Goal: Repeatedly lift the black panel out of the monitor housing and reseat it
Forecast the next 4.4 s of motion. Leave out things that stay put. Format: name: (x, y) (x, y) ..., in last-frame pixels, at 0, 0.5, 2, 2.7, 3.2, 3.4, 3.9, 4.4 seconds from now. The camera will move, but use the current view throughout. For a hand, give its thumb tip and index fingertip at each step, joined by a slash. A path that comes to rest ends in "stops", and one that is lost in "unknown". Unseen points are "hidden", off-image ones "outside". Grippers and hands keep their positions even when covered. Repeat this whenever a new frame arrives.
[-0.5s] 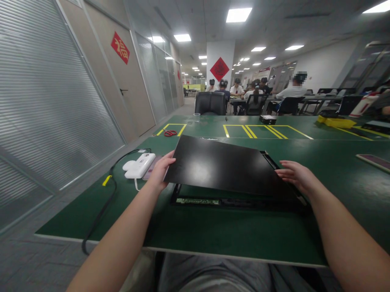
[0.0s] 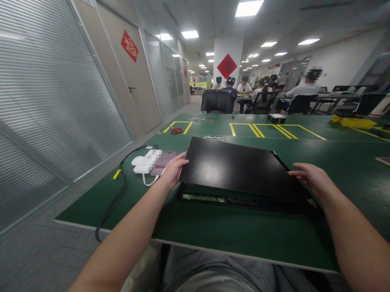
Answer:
left hand: (189, 163)/(193, 151) (193, 171)/(197, 159) (193, 173)/(194, 168) (192, 175)/(193, 169) (193, 174)/(193, 169) (192, 175)/(193, 169) (191, 174)/(193, 165) (188, 172)/(187, 169)
right hand: (292, 166)/(291, 166) (289, 168)/(290, 171) (288, 173)/(287, 175) stops

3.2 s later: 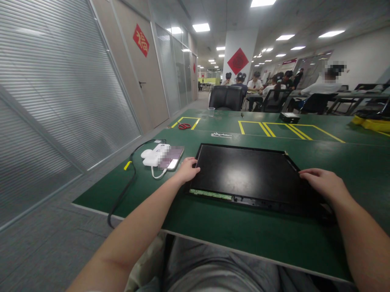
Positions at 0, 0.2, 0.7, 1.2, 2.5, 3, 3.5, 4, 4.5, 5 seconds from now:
left hand: (200, 170)/(200, 164) (199, 170)/(200, 164) (198, 169)/(200, 161) (196, 167)/(194, 164) (199, 162)/(197, 156) (198, 157)/(196, 153) (203, 154)/(197, 152) (203, 157)/(202, 156) (208, 165)/(205, 156) (208, 162)/(206, 148)

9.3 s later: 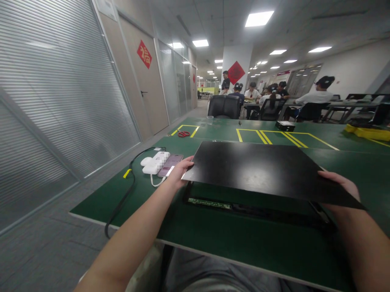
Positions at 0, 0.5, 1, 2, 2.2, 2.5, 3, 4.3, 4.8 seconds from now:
flat black panel: (259, 169) (239, 170) (243, 175) (243, 176) (244, 177) (245, 181) (243, 179) (246, 181) (246, 180)
left hand: (194, 164)/(197, 157) (184, 160)/(187, 153) (192, 168)/(191, 162) (194, 169)/(193, 165) (198, 171)/(195, 166) (198, 173)/(196, 168) (198, 170)/(193, 164) (199, 175)/(198, 172) (200, 177)/(203, 173)
right hand: (314, 175)/(307, 166) (298, 180)/(295, 173) (304, 181)/(304, 176) (300, 181)/(300, 177) stops

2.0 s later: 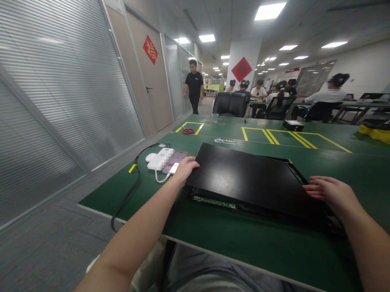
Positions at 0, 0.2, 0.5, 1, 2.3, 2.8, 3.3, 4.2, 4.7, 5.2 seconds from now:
left hand: (199, 166)/(198, 162) (202, 169)/(199, 164) (203, 170)/(200, 166) (202, 168)/(198, 162) (203, 173)/(202, 170) (204, 175)/(207, 171) (199, 172)/(199, 166) (201, 169)/(203, 167) (203, 165)/(199, 159) (202, 164)/(199, 159)

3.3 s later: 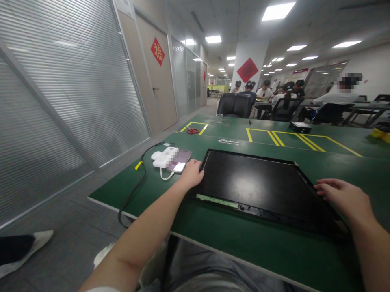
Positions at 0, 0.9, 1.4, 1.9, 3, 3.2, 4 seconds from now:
flat black panel: (255, 181) (254, 179) (255, 177) (255, 177) (255, 179) (255, 178) (255, 171)
left hand: (202, 171)/(203, 166) (204, 168)/(206, 166) (207, 164)/(203, 159) (206, 163)/(203, 158) (211, 164)/(209, 164) (214, 169)/(209, 162) (214, 165)/(211, 153)
right hand: (320, 185)/(317, 186) (315, 195)/(315, 191) (317, 195)/(315, 190) (316, 195)/(314, 190) (317, 195)/(314, 190) (316, 195)/(314, 189) (314, 186)/(311, 186)

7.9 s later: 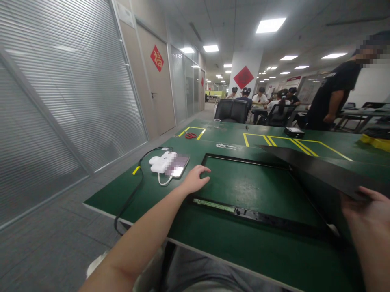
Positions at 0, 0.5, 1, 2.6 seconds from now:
flat black panel: (323, 169) (288, 167) (253, 169) (249, 179)
left hand: (209, 178)/(211, 173) (198, 158)/(203, 161) (195, 160)/(199, 155) (205, 169)/(200, 164)
right hand: (354, 192)/(362, 185) (345, 189)/(348, 182) (313, 186)/(303, 175) (311, 189)/(309, 186)

